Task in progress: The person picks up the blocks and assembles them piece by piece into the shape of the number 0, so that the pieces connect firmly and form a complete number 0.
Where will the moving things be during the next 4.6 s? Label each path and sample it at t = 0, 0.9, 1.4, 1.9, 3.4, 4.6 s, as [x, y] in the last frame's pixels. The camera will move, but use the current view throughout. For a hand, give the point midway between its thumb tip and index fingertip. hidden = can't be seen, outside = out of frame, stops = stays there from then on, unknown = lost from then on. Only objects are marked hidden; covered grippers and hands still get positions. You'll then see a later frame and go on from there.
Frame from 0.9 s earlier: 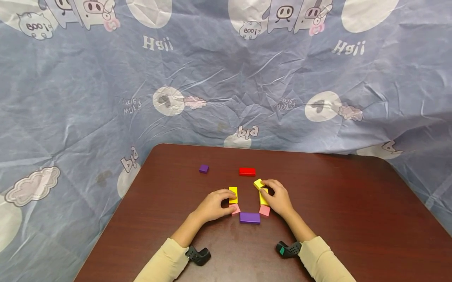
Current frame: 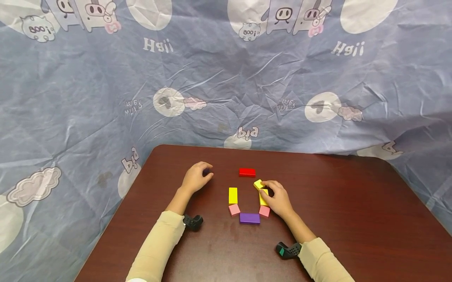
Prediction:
small purple cube: [206, 170] [211, 171] [228, 177] [237, 181] [239, 184] [239, 184]
left hand: [218, 171] [218, 172] [235, 177] [244, 181] [240, 185] [240, 185]

